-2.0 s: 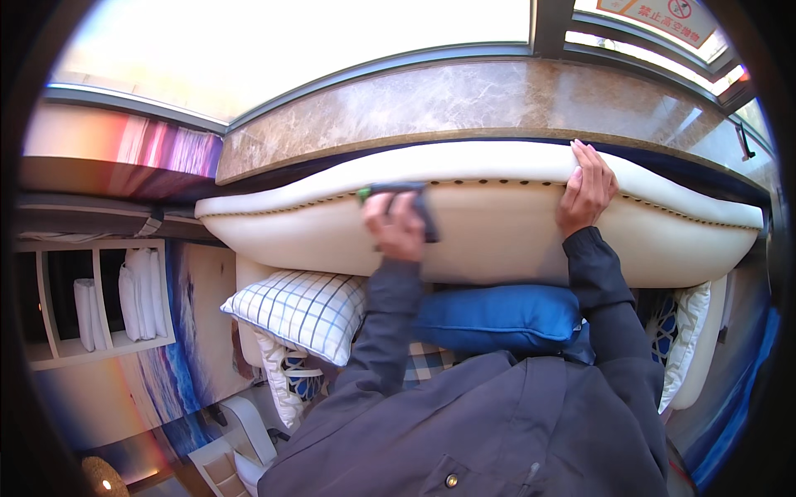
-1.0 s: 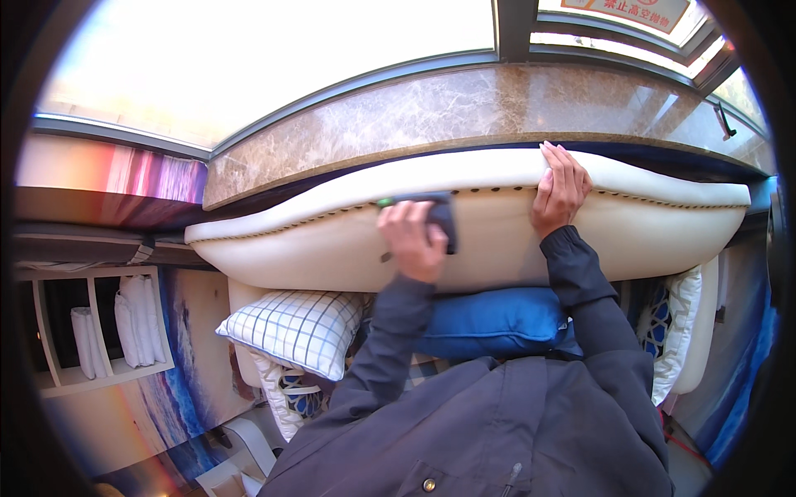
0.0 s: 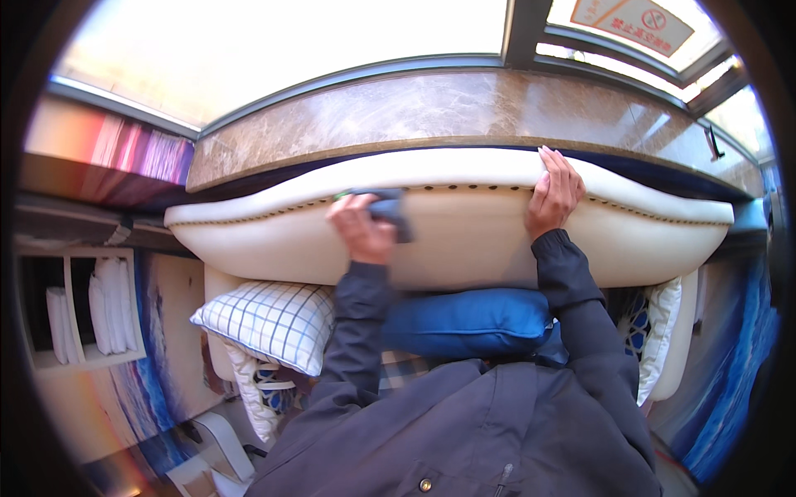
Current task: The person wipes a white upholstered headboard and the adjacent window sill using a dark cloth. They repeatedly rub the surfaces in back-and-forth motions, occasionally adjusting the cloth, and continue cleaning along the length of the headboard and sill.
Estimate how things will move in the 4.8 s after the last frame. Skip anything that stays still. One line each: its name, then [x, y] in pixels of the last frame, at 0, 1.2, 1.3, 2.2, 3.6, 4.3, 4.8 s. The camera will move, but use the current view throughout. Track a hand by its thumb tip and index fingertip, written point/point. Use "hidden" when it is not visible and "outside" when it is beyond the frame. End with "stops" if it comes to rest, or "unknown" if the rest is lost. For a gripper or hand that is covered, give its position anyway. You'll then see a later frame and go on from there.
dark grey and green cleaning cloth: [376, 215] [498, 211] [460, 212] [317, 222] [347, 221] [331, 223] [432, 240]
left hand: [381, 217]/[369, 198] [517, 227]/[518, 199] [473, 228]/[469, 199] [323, 222]/[309, 203] [339, 211]/[332, 199] [337, 224]/[317, 205] [454, 253]/[429, 220]

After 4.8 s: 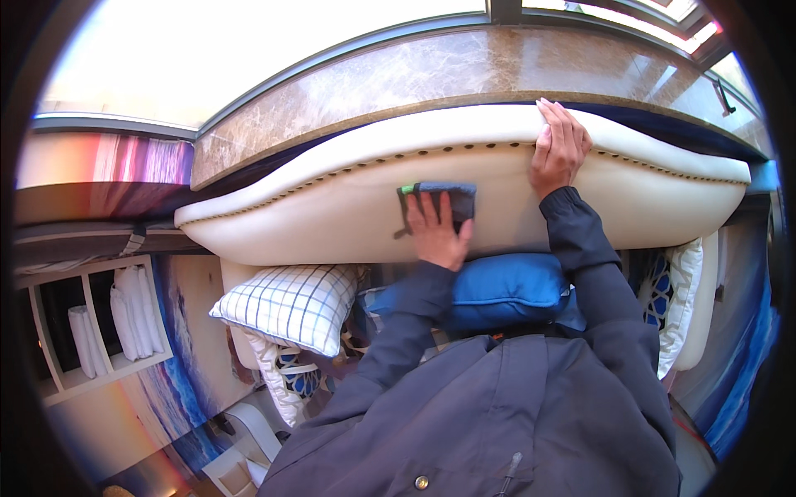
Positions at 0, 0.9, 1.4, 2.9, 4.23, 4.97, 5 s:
dark grey and green cleaning cloth: [438, 207] [342, 205] [435, 211] [487, 184] [448, 210] [441, 224] [431, 218]
left hand: [463, 220]/[432, 187] [365, 204]/[332, 189] [459, 223]/[458, 197] [501, 214]/[514, 187] [442, 235]/[462, 215] [439, 236]/[451, 212] [438, 236]/[450, 212]

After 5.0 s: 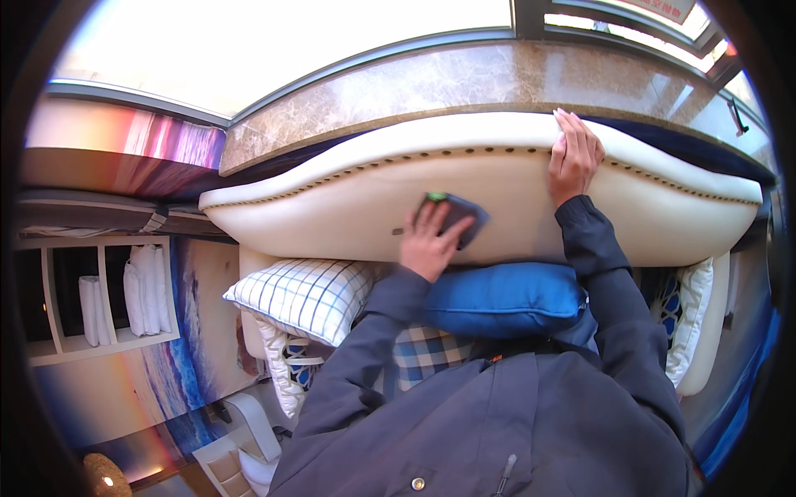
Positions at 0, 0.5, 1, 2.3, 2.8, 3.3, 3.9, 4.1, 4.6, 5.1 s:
dark grey and green cleaning cloth: [450, 220] [414, 218] [392, 216] [389, 226] [387, 229] [386, 227] [390, 225] [391, 224] [395, 228] [380, 198]
left hand: [455, 238]/[469, 215] [426, 237]/[424, 211] [411, 229]/[396, 204] [409, 238]/[395, 217] [408, 238]/[392, 218] [409, 236]/[385, 216] [410, 235]/[389, 214] [412, 237]/[393, 215] [418, 240]/[397, 220] [403, 207]/[378, 184]
right hand: [562, 135]/[558, 113] [630, 322]/[630, 330] [522, 355]/[521, 354] [529, 352]/[524, 352] [536, 345]/[532, 344] [541, 344]/[538, 343] [539, 337]/[535, 334] [538, 341]/[534, 337] [541, 346]/[537, 342] [543, 338]/[539, 334]

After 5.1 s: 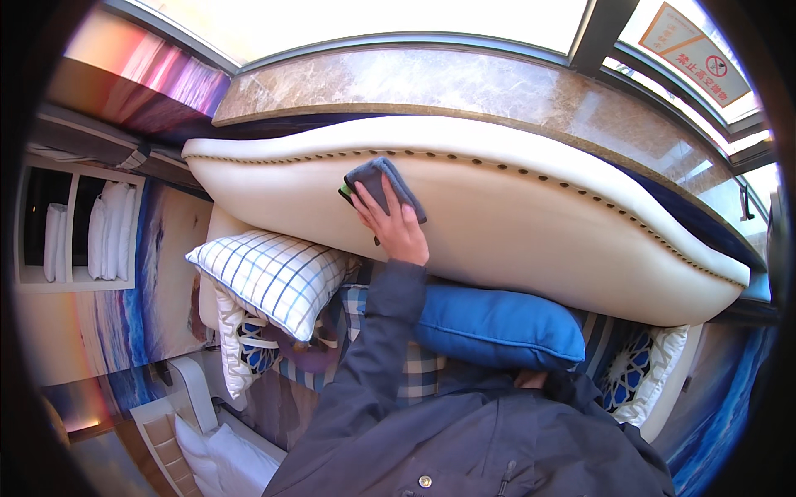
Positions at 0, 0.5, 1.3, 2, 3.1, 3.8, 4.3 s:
dark grey and green cleaning cloth: [383, 190] [381, 195] [379, 195] [377, 194] [419, 187] [344, 181] [376, 179]
left hand: [407, 205]/[385, 174] [404, 211]/[382, 180] [402, 210]/[377, 179] [397, 211]/[375, 183] [434, 212]/[434, 178] [370, 186]/[349, 158] [399, 198]/[388, 166]
right hand: [510, 367]/[506, 362] [515, 362]/[512, 356] [508, 362]/[504, 356] [507, 360]/[502, 353] [571, 236]/[571, 233] [546, 220]/[552, 223] [545, 223]/[551, 225]

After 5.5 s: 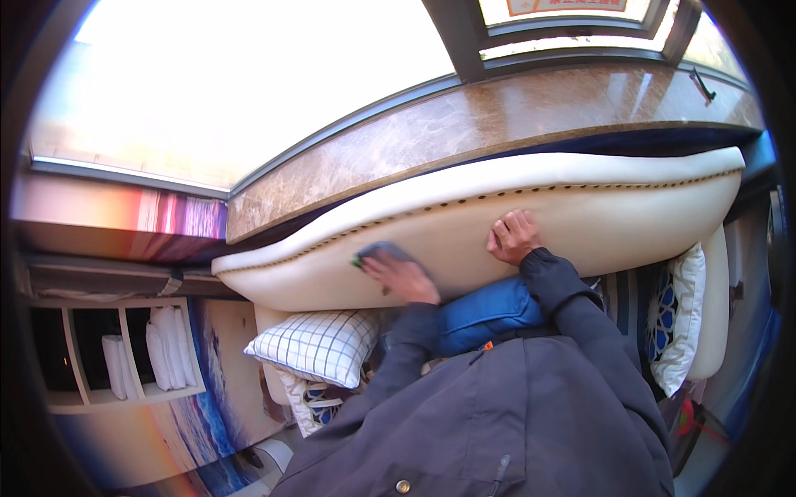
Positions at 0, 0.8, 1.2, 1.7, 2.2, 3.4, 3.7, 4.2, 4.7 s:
dark grey and green cleaning cloth: [387, 263] [417, 249] [512, 226] [566, 174] [570, 156] [429, 227] [449, 215] [456, 226] [492, 248]
left hand: [408, 255]/[378, 246] [427, 258]/[437, 238] [497, 230]/[514, 212] [543, 166]/[547, 145] [543, 153]/[533, 145] [431, 245]/[438, 238] [443, 227]/[446, 213] [472, 250]/[460, 231] [506, 268]/[499, 252]
right hand: [494, 231]/[499, 230] [546, 205]/[551, 209] [537, 208]/[542, 209] [589, 183]/[565, 171] [581, 141]/[564, 145] [434, 237]/[433, 216] [456, 216]/[452, 194] [475, 238]/[462, 215] [505, 247]/[494, 225]

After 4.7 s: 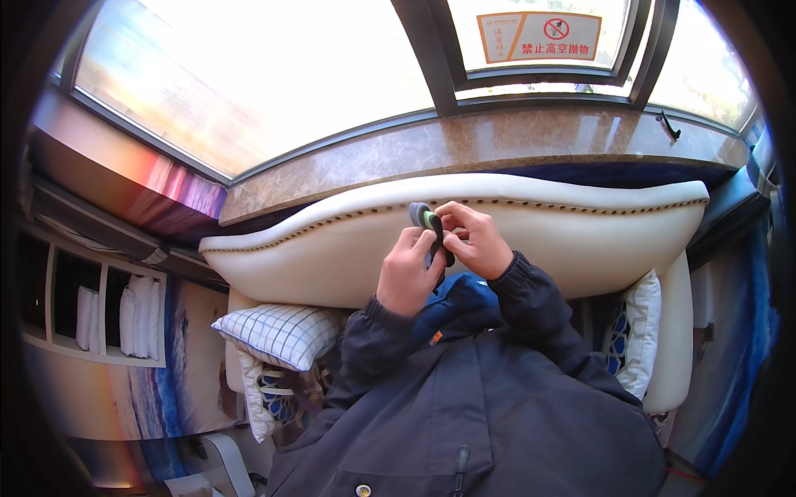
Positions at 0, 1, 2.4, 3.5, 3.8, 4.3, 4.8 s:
dark grey and green cleaning cloth: [430, 235] [456, 240] [444, 236] [459, 241] [473, 249] [513, 233] [499, 237]
left hand: [441, 252]/[435, 237] [420, 257]/[415, 249] [405, 240]/[394, 237] [413, 235]/[405, 229] [443, 257]/[434, 247] [487, 267]/[482, 260] [463, 255]/[460, 249]
right hand: [441, 235]/[435, 218] [488, 217]/[476, 210] [481, 238]/[480, 222] [505, 243]/[503, 229] [510, 240]/[509, 224] [521, 242]/[518, 222] [524, 240]/[522, 223]

